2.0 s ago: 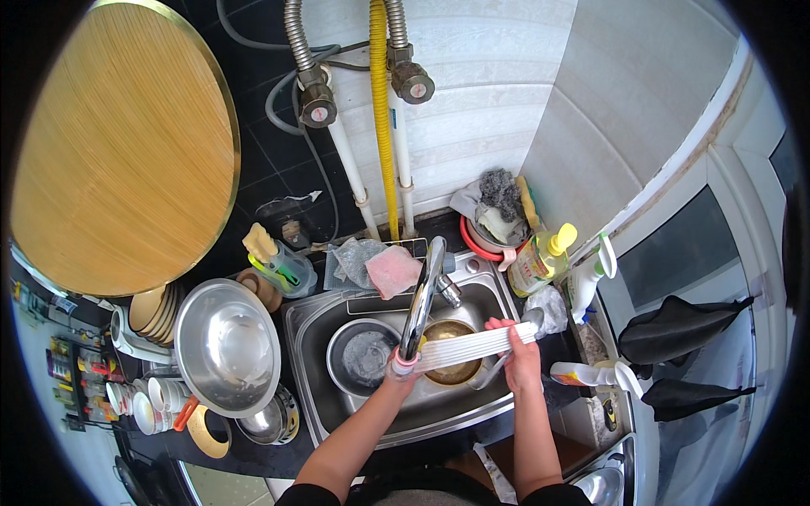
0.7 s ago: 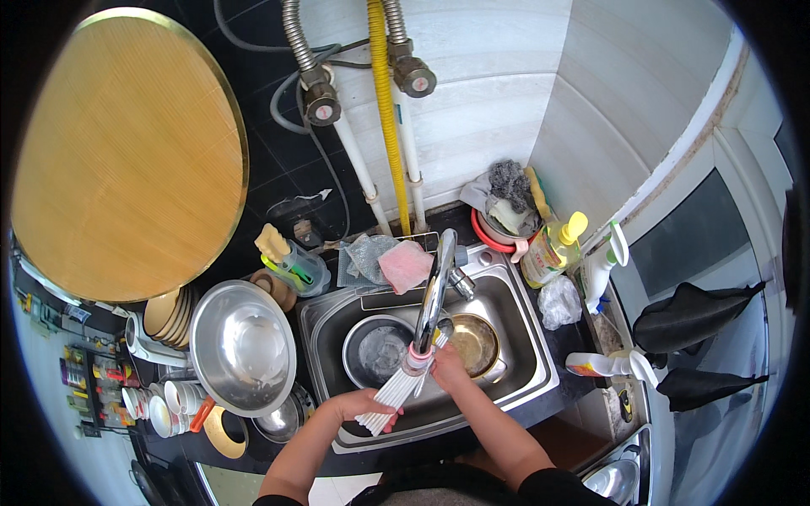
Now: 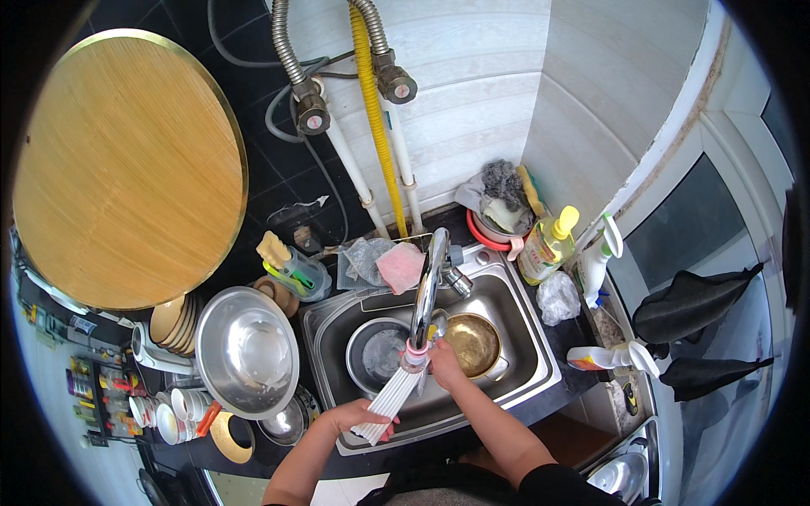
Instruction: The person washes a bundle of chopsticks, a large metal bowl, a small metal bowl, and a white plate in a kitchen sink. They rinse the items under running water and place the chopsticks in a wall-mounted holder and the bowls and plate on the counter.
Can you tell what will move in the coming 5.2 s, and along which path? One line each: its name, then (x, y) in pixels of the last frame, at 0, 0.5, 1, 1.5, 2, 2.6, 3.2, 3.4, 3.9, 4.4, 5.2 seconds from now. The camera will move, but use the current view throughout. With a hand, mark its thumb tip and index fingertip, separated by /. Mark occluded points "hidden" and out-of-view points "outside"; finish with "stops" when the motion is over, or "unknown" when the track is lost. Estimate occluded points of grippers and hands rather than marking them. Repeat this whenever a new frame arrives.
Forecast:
bundle of white chopsticks: (395, 393) (401, 380) (434, 344) (473, 329) (398, 378) (402, 374) (433, 352) (443, 343) (467, 336) (401, 382) (381, 368)
metal spoons: (432, 348) (427, 370) (466, 351) (510, 328) (425, 375) (433, 352) (468, 340) (480, 335) (516, 325) (476, 343) (415, 366)
left hand: (390, 420)/(397, 421) (393, 406)/(400, 407) (381, 345)/(402, 352) (417, 328)/(427, 331) (368, 389)/(386, 398) (380, 399)/(388, 389) (392, 374)/(389, 355) (398, 352)/(394, 343) (413, 327)/(424, 332) (400, 404)/(401, 403) (400, 396)/(398, 395)
right hand: (426, 337)/(416, 340) (422, 347)/(411, 341) (459, 320)/(450, 316) (514, 307)/(505, 303) (428, 345)/(419, 340) (429, 334)/(417, 335) (471, 320)/(457, 336) (495, 314)/(478, 329) (531, 309)/(514, 327) (434, 326)/(422, 336) (419, 348)/(408, 339)

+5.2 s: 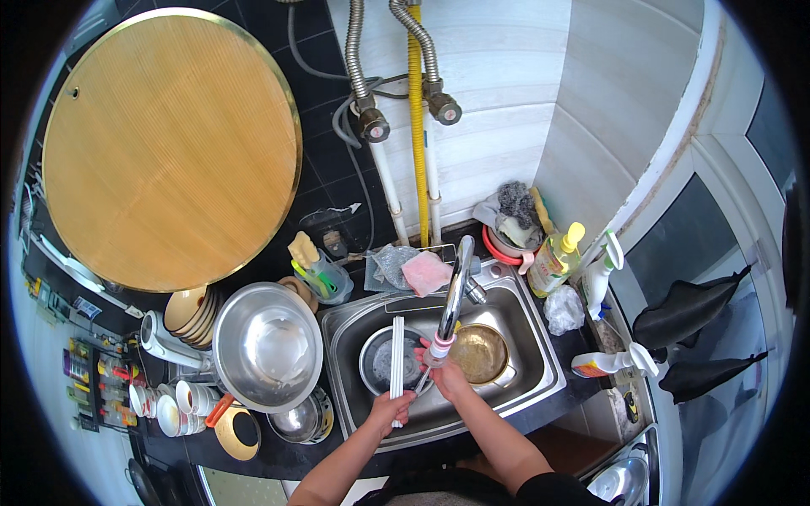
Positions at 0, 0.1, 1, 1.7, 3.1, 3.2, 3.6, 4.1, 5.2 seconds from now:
bundle of white chopsticks: (397, 369) (400, 368) (402, 368) (404, 369) (411, 371) (412, 371) (403, 364) (423, 375) (422, 380)
metal spoons: (429, 369) (430, 370) (439, 363) (442, 364) (437, 371) (437, 371) (454, 348) (486, 341) (451, 373)
left hand: (414, 396)/(412, 397) (415, 398)/(413, 397) (420, 390)/(421, 390) (419, 392)/(418, 393) (424, 402)/(426, 403) (425, 402)/(426, 404) (418, 386)/(419, 389) (434, 391)/(430, 392) (418, 408)/(419, 404)
right hand: (434, 351)/(424, 343) (437, 351)/(427, 343) (446, 343)/(442, 333) (452, 347)/(450, 339) (444, 345)/(438, 342) (443, 346)/(440, 342) (451, 342)/(450, 339) (486, 336)/(482, 332) (441, 353)/(440, 353)

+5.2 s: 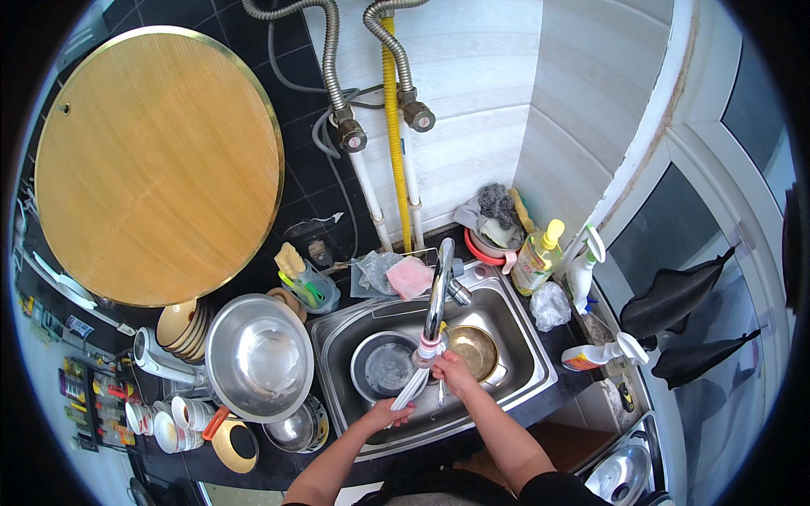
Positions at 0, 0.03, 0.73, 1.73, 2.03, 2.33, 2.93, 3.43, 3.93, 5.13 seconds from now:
bundle of white chopsticks: (414, 383) (414, 383) (407, 392) (406, 391) (407, 390) (411, 393) (416, 384) (446, 352) (463, 353) (432, 365)
metal spoons: (442, 374) (443, 374) (442, 363) (439, 357) (438, 358) (436, 373) (452, 359) (467, 347) (479, 345) (439, 345)
left hand: (412, 411)/(413, 407) (411, 411)/(414, 406) (403, 411)/(413, 410) (405, 411)/(410, 409) (405, 414)/(409, 412) (410, 417)/(412, 414) (408, 407)/(413, 409) (392, 355)/(404, 355) (420, 349)/(427, 351) (411, 368)/(421, 371)
right hand: (430, 356)/(429, 356) (431, 355)/(431, 356) (431, 349)/(434, 351) (430, 348)/(426, 347) (430, 348)/(424, 344) (428, 351)/(418, 350) (435, 342)/(424, 346) (474, 326)/(465, 334) (472, 335)/(466, 344) (427, 337)/(425, 347)

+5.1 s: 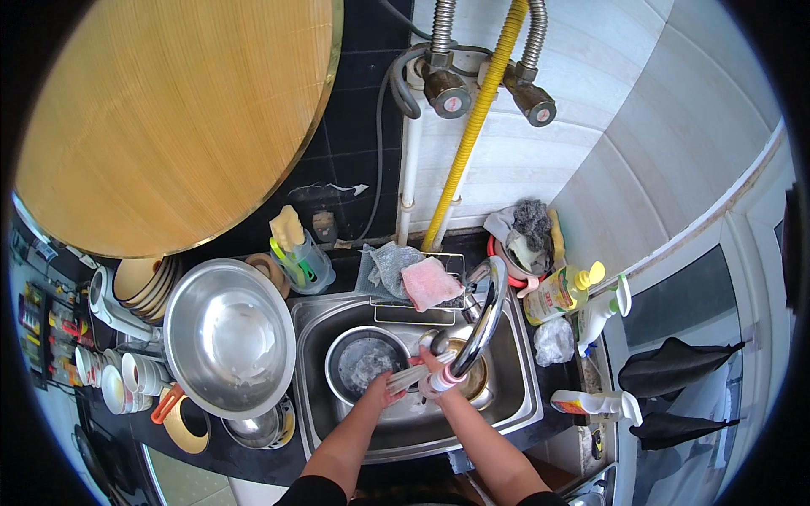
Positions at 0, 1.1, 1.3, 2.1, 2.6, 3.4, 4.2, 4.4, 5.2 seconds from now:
bundle of white chopsticks: (415, 373) (410, 368) (403, 383) (307, 379) (66, 326) hidden (32, 273) (31, 276) hidden
metal spoons: (433, 358) (438, 378) (412, 382) (211, 381) (60, 329) hidden hidden hidden hidden
left hand: (389, 369)/(398, 374) (384, 385)/(381, 376) (360, 402)/(360, 393) (223, 448)/(223, 415) (93, 365)/(100, 360) (33, 306)/(40, 314) (38, 295)/(45, 303) (36, 297)/(43, 305) unknown
right hand: (422, 348)/(417, 357) (437, 339)/(435, 350) (425, 349)/(422, 360) (284, 322)/(308, 348) (37, 306)/(58, 320) unknown

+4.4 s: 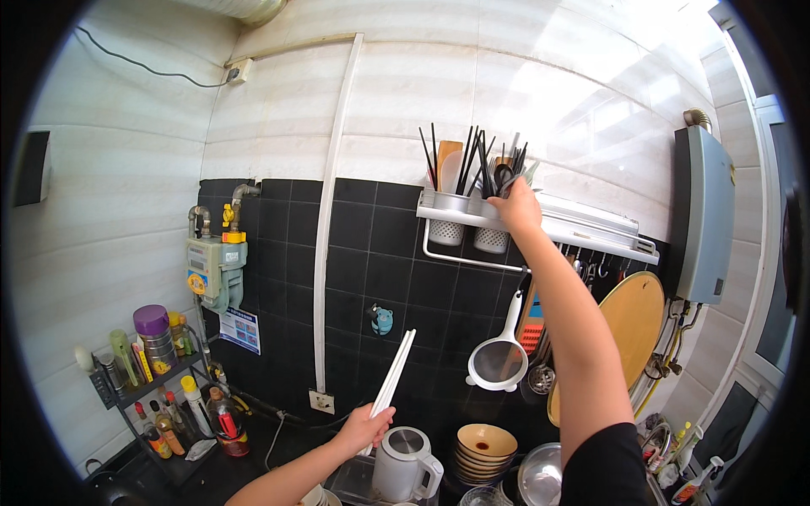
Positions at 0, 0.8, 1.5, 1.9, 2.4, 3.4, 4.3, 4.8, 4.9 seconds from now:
bundle of white chopsticks: (389, 386) (405, 367) (483, 141) (467, 148) (461, 159) hidden hidden hidden hidden
left hand: (392, 410)/(387, 421) (411, 399)/(415, 411) (359, 405)/(362, 411) (369, 392)/(372, 398) (379, 333)/(379, 327) (424, 425)/(429, 407) outside (517, 498)/(497, 476) (510, 498)/(495, 485)
right hand: (496, 199)/(512, 195) (391, 349)/(397, 362) (485, 120)/(492, 141) (462, 138)/(474, 147) (459, 171)/(465, 172) (492, 364)/(495, 350) outside outside outside

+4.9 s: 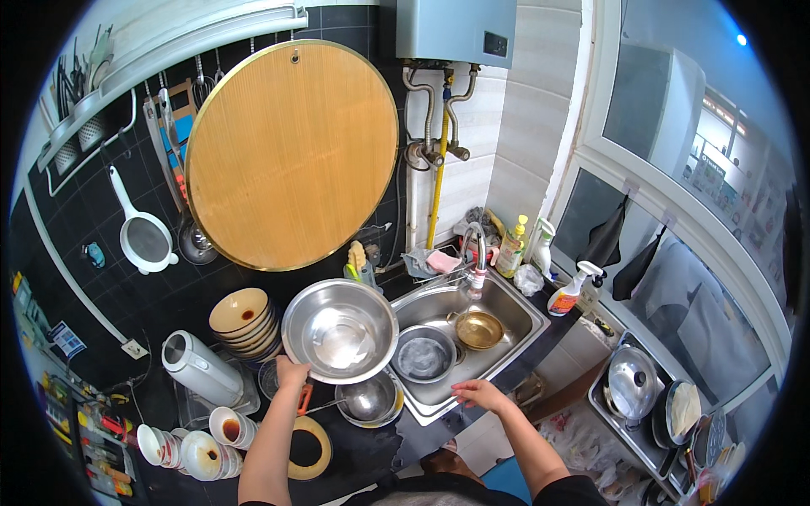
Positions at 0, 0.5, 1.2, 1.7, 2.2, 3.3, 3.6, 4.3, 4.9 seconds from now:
large steel bowl: (340, 331) (348, 332) (460, 338) (453, 342) (455, 346) (441, 347) (433, 351) (432, 344) (461, 347)
left hand: (310, 362)/(288, 352) (311, 352)/(307, 351) (429, 346)/(423, 352) (425, 369)/(425, 370) (442, 373)/(432, 373) (419, 361)/(410, 367) (427, 379)/(419, 379) (440, 380)/(410, 374) (460, 374)/(457, 374)
right hand: (458, 391)/(452, 387) (469, 354)/(463, 354) (502, 342)/(502, 345) (494, 335)/(494, 332) (494, 344)/(491, 344) (470, 323)/(465, 320) (462, 329)/(459, 316) (452, 358)/(448, 345) (449, 373)/(436, 357)

